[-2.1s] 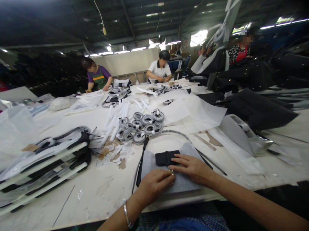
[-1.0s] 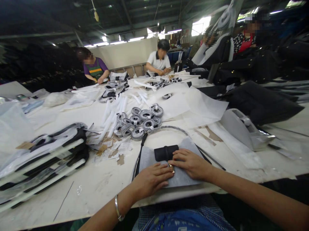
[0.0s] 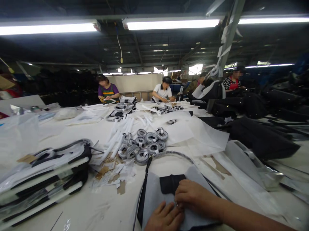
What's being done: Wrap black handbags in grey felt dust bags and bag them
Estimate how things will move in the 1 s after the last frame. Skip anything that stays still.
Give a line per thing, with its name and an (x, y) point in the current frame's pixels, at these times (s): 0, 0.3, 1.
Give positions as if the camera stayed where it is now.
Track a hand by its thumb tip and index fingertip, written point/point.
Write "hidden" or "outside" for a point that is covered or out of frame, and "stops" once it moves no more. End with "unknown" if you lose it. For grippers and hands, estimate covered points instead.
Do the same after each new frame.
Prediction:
left hand: (179, 223)/(183, 215) outside/(182, 216) (177, 221)/(182, 212)
right hand: (180, 201)/(176, 204) (175, 204)/(177, 206) (182, 200)/(177, 196)

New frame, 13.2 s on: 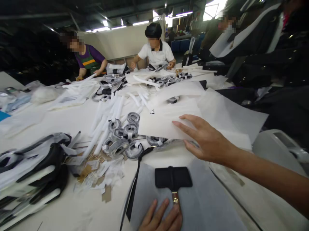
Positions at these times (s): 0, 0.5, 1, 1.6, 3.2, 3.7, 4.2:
black handbag with grey felt cover: (176, 198) (166, 208) (169, 196) stops
white rectangular foam pad: (167, 127) (167, 193) (174, 186) (169, 201) (172, 200) stops
white foam tube: hidden hidden hidden hidden hidden (96, 132) (117, 128)
left hand: (176, 226)/(183, 217) outside outside outside (179, 216)/(181, 209) unknown
right hand: (185, 141)/(173, 124) outside/(175, 218) (195, 230)/(180, 206) outside (112, 153)/(107, 154) (93, 153)/(93, 151) (131, 123)/(135, 115)

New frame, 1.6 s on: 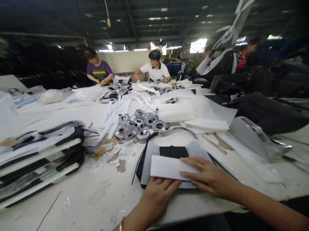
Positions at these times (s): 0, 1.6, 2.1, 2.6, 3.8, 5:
white rectangular foam pad: (174, 168) (177, 167) (177, 167) (177, 167) (184, 162) (178, 169)
white foam tube: hidden hidden (110, 122) (139, 107) (184, 168) hidden
left hand: (172, 191)/(183, 180) (182, 177)/(184, 171) unknown
right hand: (194, 181)/(181, 174) (131, 129)/(126, 131) (108, 137)/(107, 136) (151, 101)/(152, 99) (220, 173)/(207, 159) (204, 183)/(196, 170)

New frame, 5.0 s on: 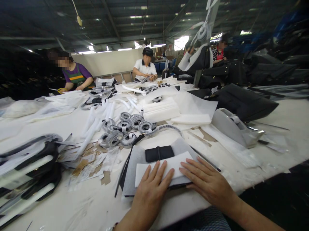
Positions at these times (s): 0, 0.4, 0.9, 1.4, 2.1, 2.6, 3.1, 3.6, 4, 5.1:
black handbag with grey felt cover: (162, 170) (162, 170) (162, 170) (160, 171) (147, 160) (146, 156) (158, 164) (160, 177) (158, 180) (158, 180)
white rectangular foam pad: (164, 170) (164, 169) (164, 171) (160, 171) (136, 164) (127, 162) (157, 163) (161, 181) (160, 184) (160, 184)
clear tape strip: hidden hidden hidden hidden hidden hidden hidden hidden (164, 137) (182, 174)
left hand: (160, 183)/(173, 171) (176, 183)/(179, 169) (171, 182)/(184, 171) (167, 185)/(181, 174) (148, 171)/(156, 154) (145, 165)/(145, 146) (167, 175)/(177, 164) (178, 189)/(183, 179) (178, 191)/(182, 183) (179, 192)/(181, 181)
right hand: (189, 181)/(180, 170) (194, 179)/(183, 172) (213, 179)/(207, 167) (202, 180)/(190, 169) (210, 175)/(206, 159) (175, 178)/(176, 167) (198, 166)/(193, 164) (163, 140)/(166, 140) (162, 140)/(165, 139) (180, 169)/(171, 167)

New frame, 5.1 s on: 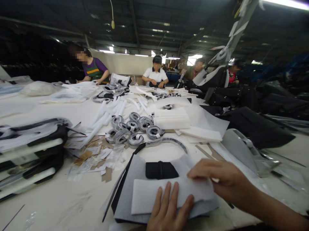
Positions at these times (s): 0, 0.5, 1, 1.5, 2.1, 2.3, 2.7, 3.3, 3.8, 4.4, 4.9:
clear tape strip: (200, 187) (177, 175) (174, 162) (169, 145) (170, 143) (172, 145) (183, 173) (196, 203) outside (199, 219) (198, 214)
left hand: (187, 208)/(191, 196) (186, 209)/(192, 197) (187, 206)/(192, 197) (188, 202)/(194, 194) (186, 203)/(194, 195) (186, 205)/(194, 196) (186, 207)/(193, 196) (184, 215)/(191, 197) (184, 215)/(190, 196) (192, 223)/(199, 211) (192, 211)/(197, 206)
right hand: (198, 182)/(187, 178) (176, 177)/(170, 158) (171, 152)/(171, 153) (167, 141)/(170, 145) (166, 136)/(166, 138) (169, 139)/(171, 143) (186, 170)/(185, 174) (199, 195)/(191, 194) (212, 225)/(197, 217) (181, 179)/(173, 169) (180, 175)/(177, 171)

